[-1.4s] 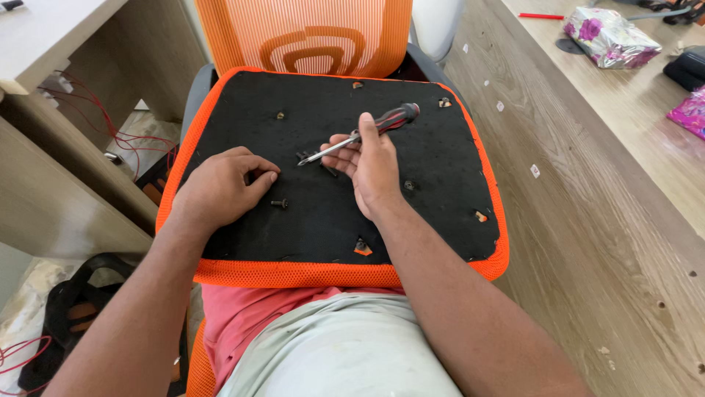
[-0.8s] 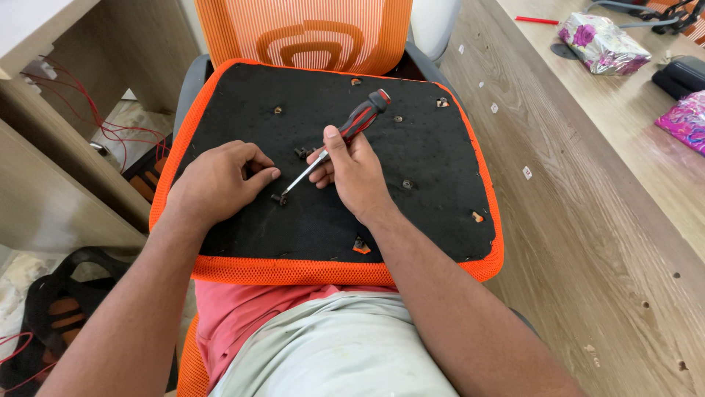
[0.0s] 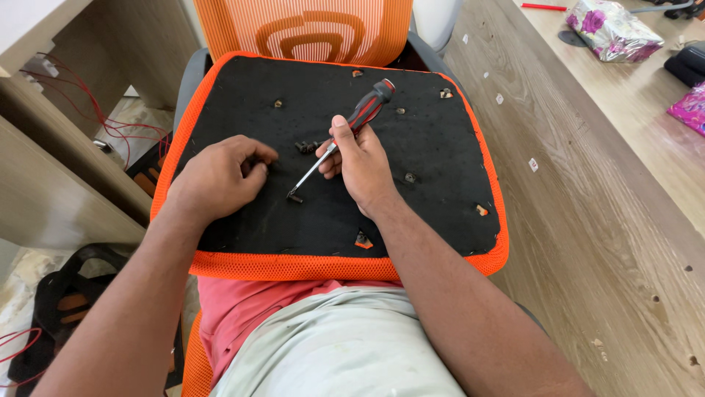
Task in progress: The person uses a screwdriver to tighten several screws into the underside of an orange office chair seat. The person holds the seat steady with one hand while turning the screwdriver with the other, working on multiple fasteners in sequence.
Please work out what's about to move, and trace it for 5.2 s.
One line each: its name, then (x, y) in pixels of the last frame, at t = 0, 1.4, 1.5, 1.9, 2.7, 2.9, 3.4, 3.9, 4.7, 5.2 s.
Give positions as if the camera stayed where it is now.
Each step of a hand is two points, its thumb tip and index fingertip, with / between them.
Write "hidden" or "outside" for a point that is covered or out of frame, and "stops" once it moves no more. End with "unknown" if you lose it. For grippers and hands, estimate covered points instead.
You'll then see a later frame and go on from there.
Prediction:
red and black screwdriver: (348, 129) (359, 126) (348, 125) (383, 119) (321, 102) (318, 101) (315, 99) (288, 91) (255, 92) (260, 94)
black screw: (295, 198) (325, 207) (337, 218) (348, 225) stops
black screw: (302, 147) (302, 147) (302, 147) (302, 147) (274, 155) (275, 157) (272, 159) (262, 156) stops
left hand: (263, 167)/(271, 157) (275, 157)/(257, 151) (280, 169)/(263, 154) (275, 181)/(269, 165) (263, 158)/(260, 142) (264, 157)/(257, 147) (265, 172)/(261, 162) (275, 169)/(257, 161) (271, 168)/(253, 162) (271, 160)/(256, 160)
right hand: (342, 118)/(333, 133) (342, 110)/(341, 124) (329, 125)/(333, 120) (382, 100)/(377, 98) (301, 115)/(307, 98) (297, 119)/(303, 100) (292, 118)/(299, 98) (267, 116)/(276, 88) (252, 119)/(247, 92) (258, 123)/(251, 120)

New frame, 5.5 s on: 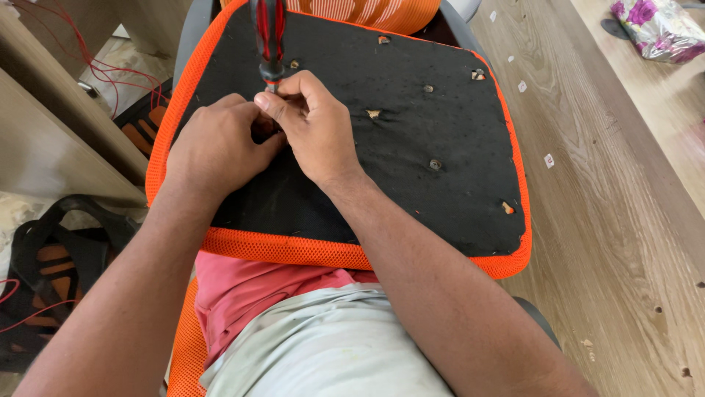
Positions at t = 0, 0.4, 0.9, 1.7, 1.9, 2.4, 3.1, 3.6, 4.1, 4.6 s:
red and black screwdriver: (271, 63) (285, 55) (285, 53) (299, 53) (302, 52) (310, 53) (286, 55) (322, 59) stops
left hand: (280, 135)/(261, 128) (284, 141)/(256, 127) (285, 129)/(255, 84) (341, 205)/(313, 189) (353, 194)/(317, 183) (313, 175)/(300, 168) (279, 139)/(253, 120) (279, 137)/(262, 128) (275, 138)/(269, 126) (274, 145)/(271, 125)
right hand: (263, 100)/(269, 100) (270, 100)/(271, 94) (270, 101)/(267, 93) (266, 103)/(278, 98) (267, 102)/(279, 98) (279, 96)/(275, 86) (263, 103)/(268, 105) (286, 93)/(287, 96) stops

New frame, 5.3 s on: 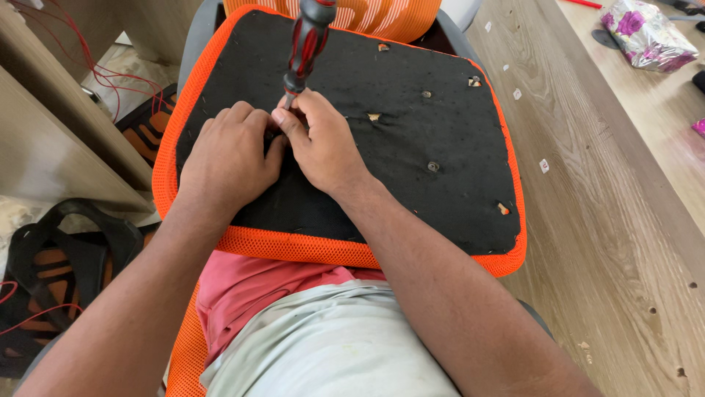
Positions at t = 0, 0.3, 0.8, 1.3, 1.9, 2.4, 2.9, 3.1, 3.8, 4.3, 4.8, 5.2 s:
red and black screwdriver: (297, 75) (265, 57) (302, 60) (303, 72) (311, 71) (289, 64) (304, 65) (297, 64) (298, 63) (304, 68) (299, 66) (311, 74)
left hand: (281, 141)/(269, 131) (277, 138)/(264, 134) (269, 142)/(261, 134) (263, 138)/(265, 119) (265, 140)/(266, 116) stops
right hand: (275, 113)/(281, 117) (267, 109)/(267, 104) (275, 108)/(274, 102) (274, 108)/(278, 105) (278, 99)/(272, 94) (275, 110)/(278, 115) (283, 107)/(284, 108) (288, 100)/(274, 101) (286, 104)/(279, 86) (287, 101)/(275, 89) (283, 107)/(283, 107) (282, 104)/(275, 86)

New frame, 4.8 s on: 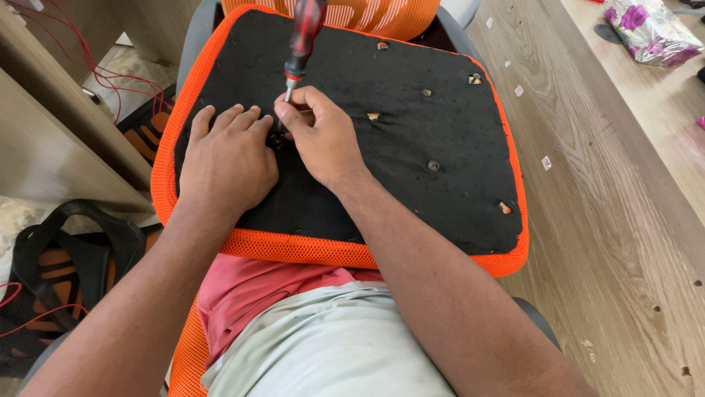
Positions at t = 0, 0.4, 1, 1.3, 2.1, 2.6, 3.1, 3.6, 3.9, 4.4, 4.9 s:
red and black screwdriver: (295, 66) (308, 73) (297, 69) (299, 66) (308, 70) (315, 69) (322, 70) (304, 72) (298, 72) (295, 72) (281, 72)
left hand: (263, 146)/(264, 120) (264, 144)/(265, 120) (264, 144)/(264, 119) (265, 144)/(264, 120) (264, 142)/(265, 118) (263, 143)/(264, 120) (264, 146)/(263, 121) (269, 142)/(266, 136) (269, 140)/(267, 132) (274, 140)/(266, 136) (279, 140)/(268, 135)
right hand: (280, 107)/(280, 107) (279, 105)/(271, 87) (274, 111)/(276, 114) (280, 113)/(281, 118) (276, 106)/(283, 114) (281, 103)/(284, 106) (292, 101)/(287, 103) (284, 108)/(283, 114) stops

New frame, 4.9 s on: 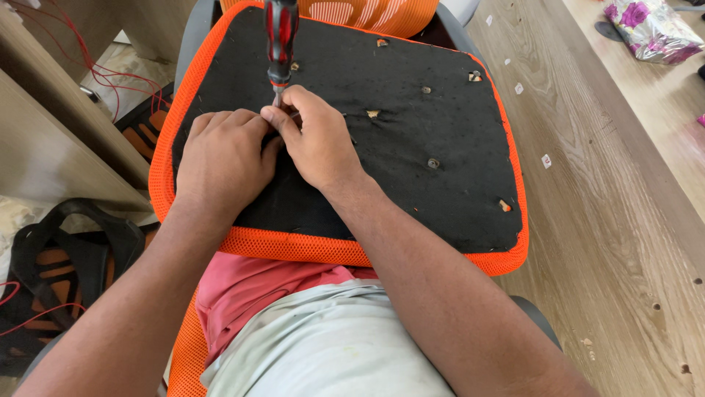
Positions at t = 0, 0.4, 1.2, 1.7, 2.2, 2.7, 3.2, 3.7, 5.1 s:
red and black screwdriver: (279, 69) (289, 69) (289, 68) (293, 71) (292, 74) (299, 74) (302, 75) (308, 73) (312, 80)
right hand: (267, 112)/(278, 117) (275, 105)/(278, 106) (277, 104)/(277, 102) (278, 113)/(273, 103) (270, 112)/(273, 112) (273, 111)/(282, 120) stops

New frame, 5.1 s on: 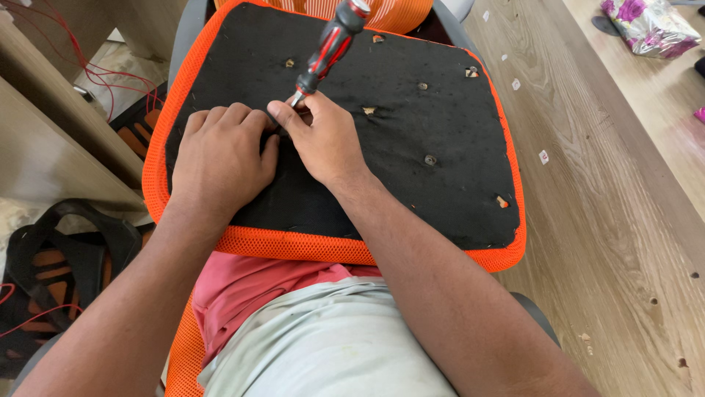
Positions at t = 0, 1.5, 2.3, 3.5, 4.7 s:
red and black screwdriver: (310, 78) (304, 87) (307, 81) (313, 74) (377, 78)
left hand: (273, 138)/(264, 129) (272, 138)/(262, 132) (274, 138)/(264, 133) (276, 138)/(264, 137) (368, 199)/(353, 183)
right hand: (272, 108)/(284, 117) (276, 107)/(274, 114) (281, 100)/(279, 111) (295, 90)/(292, 79) (370, 72)/(363, 75)

